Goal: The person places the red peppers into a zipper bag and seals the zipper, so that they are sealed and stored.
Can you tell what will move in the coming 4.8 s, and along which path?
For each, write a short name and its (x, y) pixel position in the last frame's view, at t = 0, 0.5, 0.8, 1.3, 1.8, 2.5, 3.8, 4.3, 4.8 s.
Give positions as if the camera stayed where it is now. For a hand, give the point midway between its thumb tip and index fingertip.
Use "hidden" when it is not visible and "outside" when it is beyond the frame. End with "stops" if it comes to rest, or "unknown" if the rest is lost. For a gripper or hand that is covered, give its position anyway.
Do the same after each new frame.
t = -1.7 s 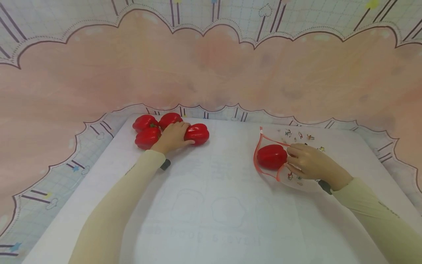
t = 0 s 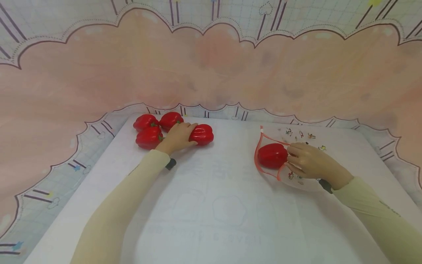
red bell pepper: (202, 135) (203, 136) (205, 138) (210, 142) (219, 145) (238, 149) (251, 155) (254, 155) (258, 155)
left hand: (192, 136) (193, 137) (196, 138) (200, 143) (209, 145) (229, 149) (243, 154) (247, 154) (250, 154)

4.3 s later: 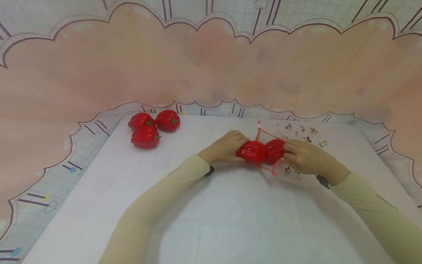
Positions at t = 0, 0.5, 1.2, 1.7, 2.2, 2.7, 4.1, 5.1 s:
red bell pepper: (251, 152) (255, 152) (262, 151) (268, 150) (270, 144) (270, 146) stops
red bell pepper: (276, 151) (277, 150) (281, 148) (288, 145) (295, 142) stops
left hand: (244, 152) (247, 151) (254, 151) (260, 150) (261, 143) (260, 146) (255, 149) (238, 150)

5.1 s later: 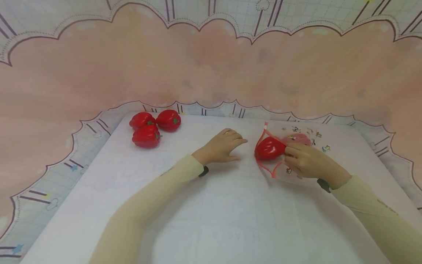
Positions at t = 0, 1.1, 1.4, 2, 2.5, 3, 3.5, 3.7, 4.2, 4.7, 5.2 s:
left hand: (239, 150) (191, 133) (174, 126) (147, 123) (132, 123) (129, 127) (131, 130) (132, 132) (136, 135) (137, 137) (140, 134)

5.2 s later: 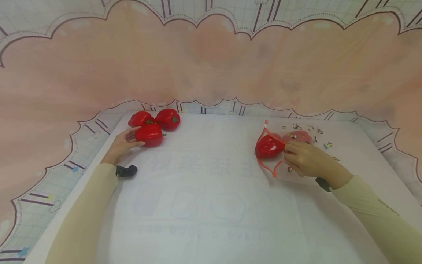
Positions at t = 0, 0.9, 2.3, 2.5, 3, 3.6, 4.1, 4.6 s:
red bell pepper: (149, 135) (150, 135) (161, 132) (167, 132) (182, 133) (207, 136) (223, 139) (236, 142)
left hand: (139, 134) (140, 134) (149, 131) (155, 131) (169, 131) (193, 135) (210, 137) (224, 140)

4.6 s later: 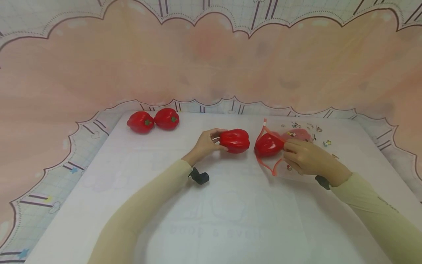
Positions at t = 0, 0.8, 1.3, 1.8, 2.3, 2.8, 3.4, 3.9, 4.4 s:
red bell pepper: (268, 145) (268, 145) (274, 144) (278, 142) (282, 138) (284, 135) (285, 134) (289, 134) (291, 133)
red bell pepper: (235, 141) (242, 146) (247, 147) (254, 147) (261, 147) (267, 147) (267, 145) stops
red bell pepper: (297, 137) (297, 137) (300, 137) (302, 135) (305, 135) (306, 134) (307, 134) (311, 133) (313, 134)
left hand: (223, 139) (231, 145) (236, 145) (243, 145) (250, 145) (256, 145) (256, 143) (261, 143) (260, 143)

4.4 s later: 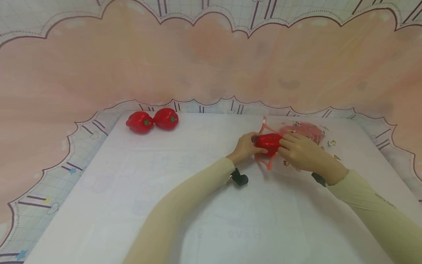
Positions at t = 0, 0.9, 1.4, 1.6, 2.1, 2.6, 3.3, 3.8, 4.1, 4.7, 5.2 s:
left hand: (260, 142) (263, 143) (255, 143) (250, 141) (230, 134) (206, 130) (185, 124) (166, 118) (157, 113) stops
right hand: (276, 156) (279, 155) (279, 157) (279, 157) (279, 157) (280, 155) (289, 144) (289, 146) (290, 147) (287, 152) (287, 148)

